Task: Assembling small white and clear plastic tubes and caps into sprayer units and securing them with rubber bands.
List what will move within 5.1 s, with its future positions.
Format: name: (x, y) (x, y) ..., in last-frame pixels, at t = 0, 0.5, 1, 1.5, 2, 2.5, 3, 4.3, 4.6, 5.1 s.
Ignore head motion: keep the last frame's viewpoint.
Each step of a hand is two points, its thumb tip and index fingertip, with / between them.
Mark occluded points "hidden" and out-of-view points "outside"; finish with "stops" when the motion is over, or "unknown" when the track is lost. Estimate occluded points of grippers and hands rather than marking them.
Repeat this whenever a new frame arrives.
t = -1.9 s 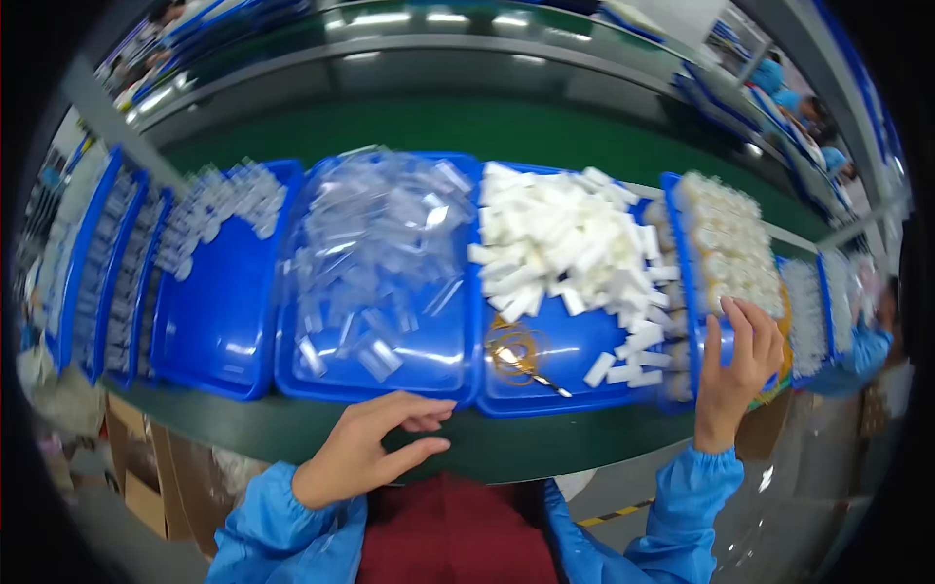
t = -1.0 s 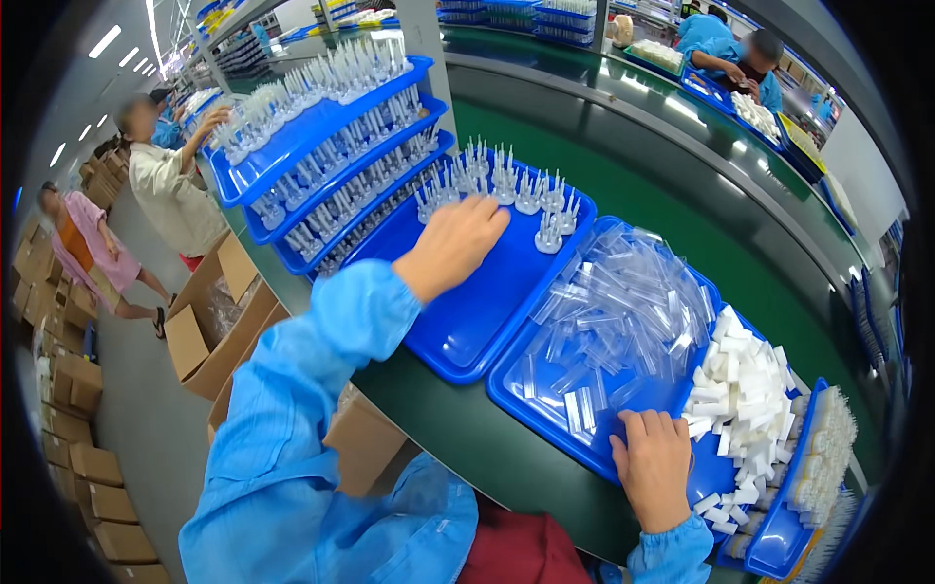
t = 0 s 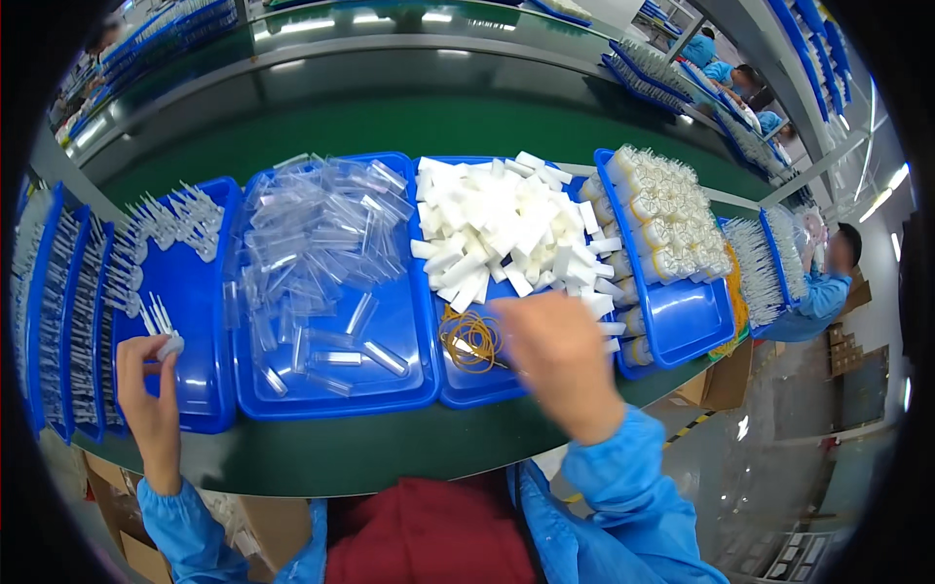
white pronged plastic base: (165, 336) (366, 412) (433, 430) (437, 440) (418, 429) (413, 417) (434, 431) (418, 416) (411, 413) (423, 420)
white plastic tube: hidden (530, 349) (531, 341) (450, 409) (430, 413) (425, 401) (457, 417) hidden hidden hidden
white plastic tube: hidden (502, 338) (502, 338) (502, 338) (496, 331) (533, 317) (454, 383) (432, 401) (421, 397) (438, 408)
white plastic tube: hidden hidden (519, 311) (519, 311) (519, 311) (519, 311) (519, 311) (522, 306) (520, 319) (515, 343)
left hand: (165, 357)/(161, 343) (361, 435)/(357, 413) (430, 453)/(436, 436) (429, 460)/(439, 445) (413, 453)/(420, 435) (410, 445)/(425, 430) (424, 468)/(446, 444) (413, 443)/(424, 425) (403, 440)/(419, 422) (415, 456)/(435, 439)
right hand: (516, 333)/(500, 313) (557, 344)/(551, 309) (533, 353)/(528, 330) (467, 393)/(458, 372) (495, 359)/(490, 336) (538, 332)/(535, 309) (471, 374)/(472, 355) (536, 325)/(523, 302) (534, 335)/(521, 309) (507, 350)/(505, 320)

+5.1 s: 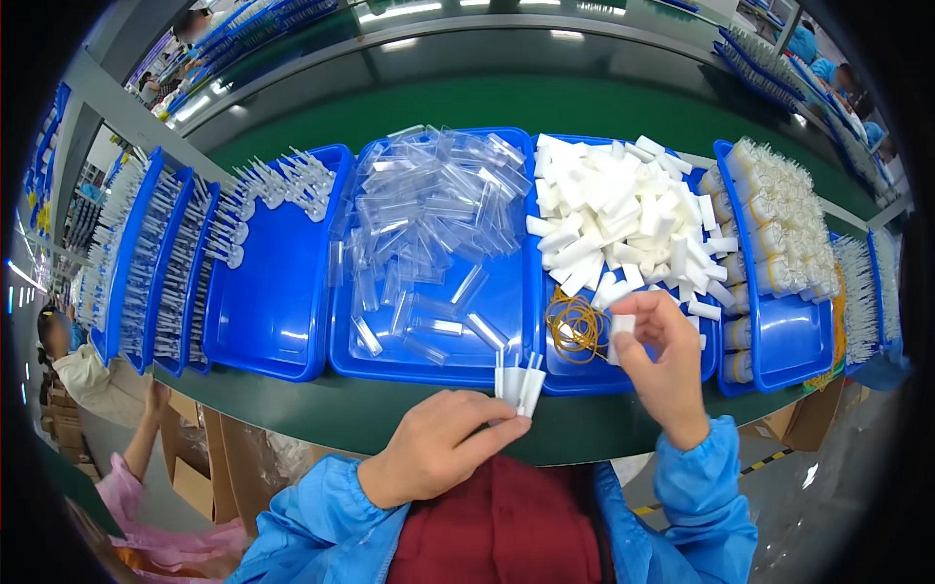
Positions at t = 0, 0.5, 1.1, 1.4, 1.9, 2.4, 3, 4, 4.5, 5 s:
white pronged plastic base: (514, 400) (511, 406) (511, 403) (507, 393) (522, 410) (519, 414) (500, 363) (514, 403) (509, 403) (508, 392)
white plastic tube: (622, 334) (525, 386) (525, 392) (512, 381) hidden hidden hidden hidden hidden hidden
white plastic tube: (614, 293) (614, 293) (597, 291) (629, 292) (547, 357) (533, 399) hidden hidden hidden hidden
white plastic tube: hidden hidden hidden hidden hidden hidden hidden (564, 329) (522, 385) (499, 373)
left hand: (497, 435)/(521, 422) (489, 438)/(511, 418) (497, 433)/(511, 418) (491, 426)/(510, 408) (495, 445)/(530, 429) (502, 431)/(504, 418) (494, 410)/(504, 386) (499, 448)/(526, 426) (497, 446)/(516, 430) (481, 422)/(495, 406)
right hand: (613, 341)/(615, 309) (537, 393)/(529, 364) (620, 319)/(608, 286) (639, 308)/(635, 270) (558, 359)/(560, 329) (532, 407)/(541, 373) (687, 344)/(706, 322) (570, 325)/(576, 299) (538, 370)/(526, 355) (532, 380)/(517, 352)

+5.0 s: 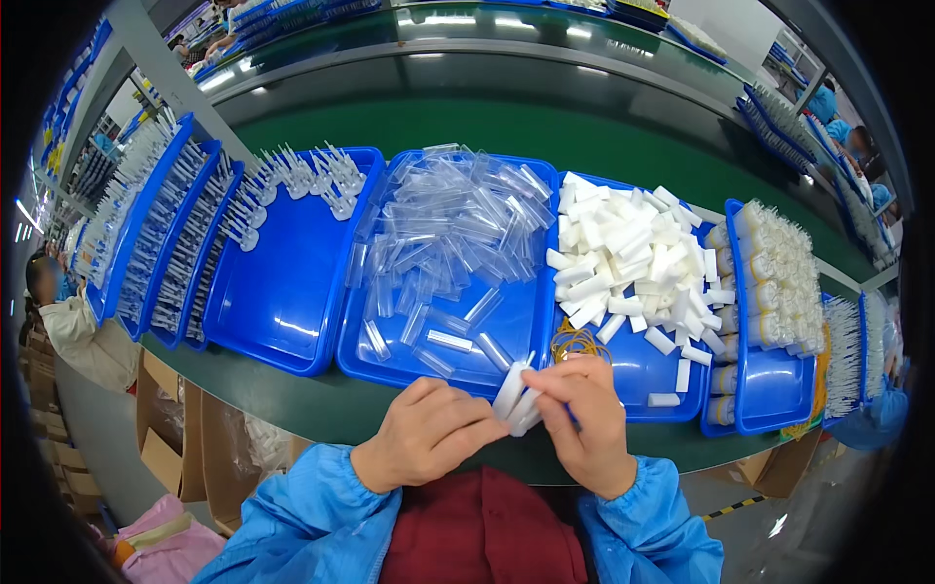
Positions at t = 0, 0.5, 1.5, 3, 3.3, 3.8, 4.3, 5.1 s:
white pronged plastic base: (516, 409) (516, 444) (455, 398) (506, 400) (490, 399) (482, 403) (471, 410) (439, 388)
white plastic tube: (510, 390) (514, 427) hidden hidden hidden hidden hidden hidden
clear plastic sleeve: hidden hidden (547, 349) (540, 415) (520, 414) (501, 413) (484, 422) hidden
left hand: (485, 434)/(503, 421) (506, 448)/(519, 421) (455, 423)/(462, 389) (489, 438)/(474, 424) (474, 431)/(460, 387) (472, 435)/(470, 406) (475, 439)/(482, 403) (442, 407)/(445, 377)
right hand: (539, 401)/(531, 373) (538, 442)/(534, 420) (555, 349)/(558, 298) (527, 422)/(566, 388) (516, 426)/(553, 383) (508, 421)/(523, 401) (503, 415)/(508, 397) (516, 337)/(510, 295)

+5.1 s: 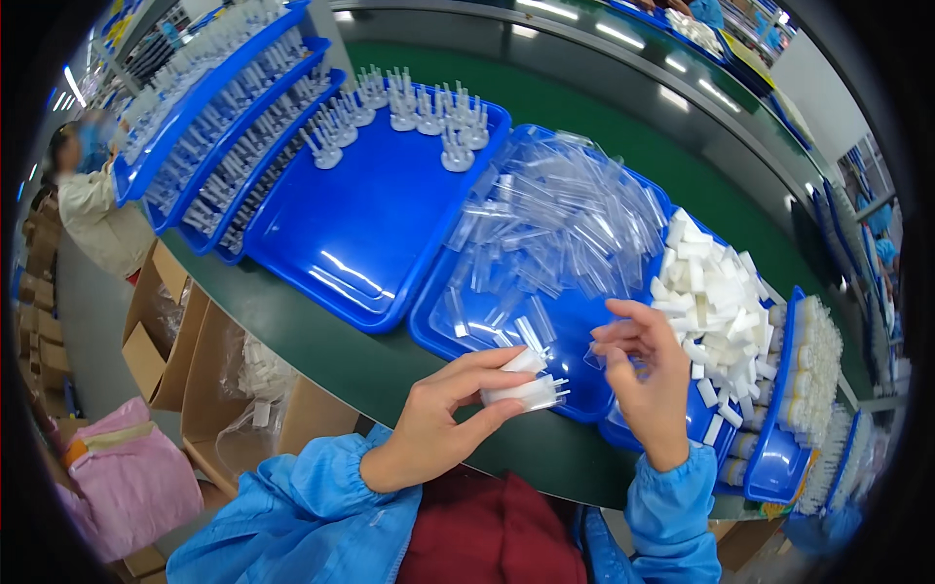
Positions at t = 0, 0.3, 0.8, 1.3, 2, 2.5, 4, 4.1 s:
white pronged plastic base: (517, 384) (543, 394) (556, 405) (558, 401) (568, 400) (530, 387) (557, 403) (557, 403)
clear plastic sleeve: (608, 352) (602, 391) (574, 418) (603, 409) (578, 407) hidden hidden hidden
left hand: (514, 405)/(526, 375) (531, 419)/(547, 389) (542, 420)/(560, 396) (553, 428)/(572, 393) (559, 455)/(570, 383) (515, 402)/(519, 357) (548, 431)/(565, 397) (548, 431)/(565, 397)
right hand: (605, 352)/(611, 309) (608, 390)/(633, 358) (596, 414)/(625, 389) (608, 406)/(624, 384) (556, 424)/(611, 374) (550, 422)/(593, 362) (606, 392)/(642, 388) (604, 392)/(640, 388)

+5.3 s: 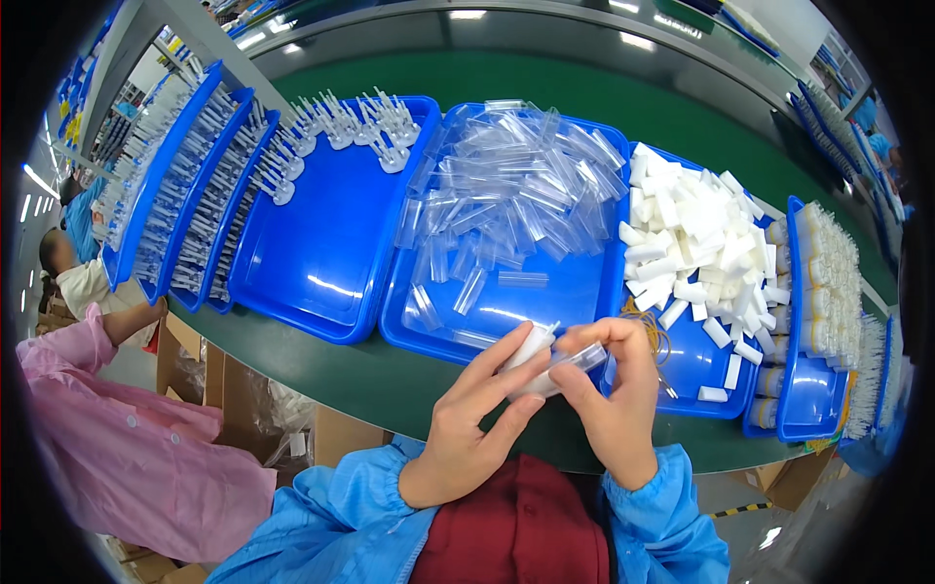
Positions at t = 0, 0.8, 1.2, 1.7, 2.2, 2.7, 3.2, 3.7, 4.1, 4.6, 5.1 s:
white pronged plastic base: (530, 365) (551, 387) (533, 385) (494, 352) (521, 371) (529, 377) (531, 378) (530, 374) (524, 351) (559, 377) (553, 394)
clear plastic sleeve: (574, 365) (564, 393) (546, 388) hidden hidden hidden hidden hidden hidden hidden hidden
clear plastic sleeve: (523, 279) (523, 279) (523, 279) (554, 300) (593, 328) (588, 364) (561, 385) (578, 380) (565, 348) (571, 382) hidden
left hand: (538, 401)/(543, 353) (538, 404)/(538, 358) (525, 414)/(524, 367) (486, 376)/(485, 339) (514, 400)/(521, 367) (528, 400)/(536, 369) (524, 399)/(534, 375) (530, 398)/(540, 366) (532, 397)/(531, 337) (529, 398)/(530, 342) (543, 410)/(552, 366)
right hand: (542, 379)/(584, 332) (538, 411)/(573, 347) (523, 412)/(546, 350) (541, 304)/(534, 267) (591, 349)/(602, 280) (582, 368)/(600, 319) (578, 395)/(593, 374) (576, 392)/(586, 370) (548, 390)/(589, 303) (541, 400)/(584, 328) (535, 419)/(559, 356)

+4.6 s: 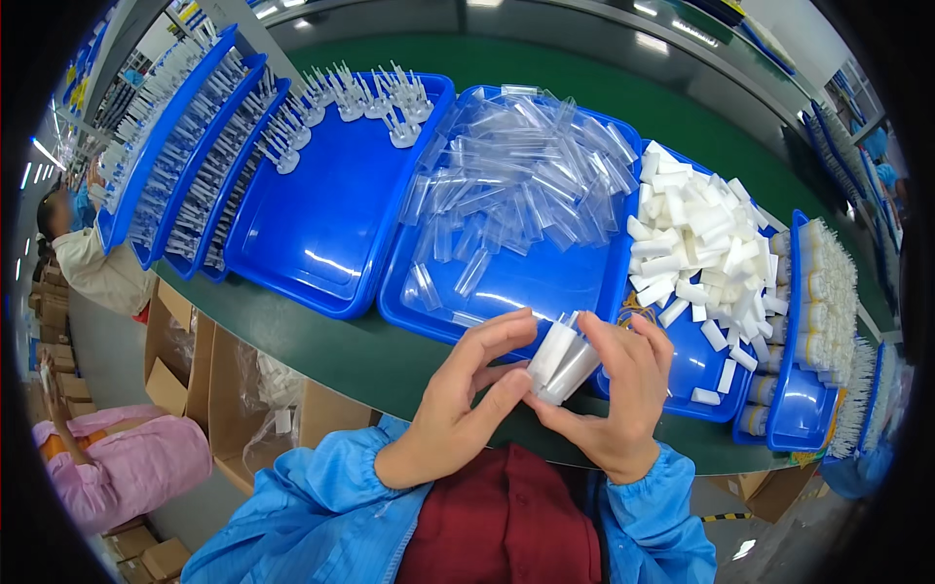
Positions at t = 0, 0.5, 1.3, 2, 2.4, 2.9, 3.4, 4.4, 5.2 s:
white pronged plastic base: (560, 365) (552, 383) (458, 320) (518, 360) (532, 359) (537, 338) (550, 344) (536, 382) (534, 391)
clear plastic sleeve: (469, 320) (469, 320) (513, 313) (556, 371) (570, 364) (560, 343) (566, 362) hidden hidden
thin metal hook tool: (659, 382) (659, 382) hidden hidden hidden hidden hidden hidden (678, 369)
bunch of yellow rubber bands: (642, 327) (642, 327) (642, 327) (642, 327) (642, 327) (642, 327) (642, 327) (642, 327) (654, 351)
left hand: (528, 385)/(532, 328) (542, 398)/(552, 354) (459, 347)/(461, 313) (515, 385)/(528, 355) (532, 378)/(538, 351) (551, 355)/(554, 324) (579, 369)/(571, 317) (549, 393)/(554, 345) (548, 409)/(579, 383)
right hand: (538, 388)/(589, 317) (531, 407)/(562, 343) (549, 321)/(555, 289) (561, 367)/(607, 335) (573, 369)/(609, 338) (563, 339)/(595, 291) (541, 364)/(607, 295) (603, 403)/(639, 346) (692, 388)/(707, 380)

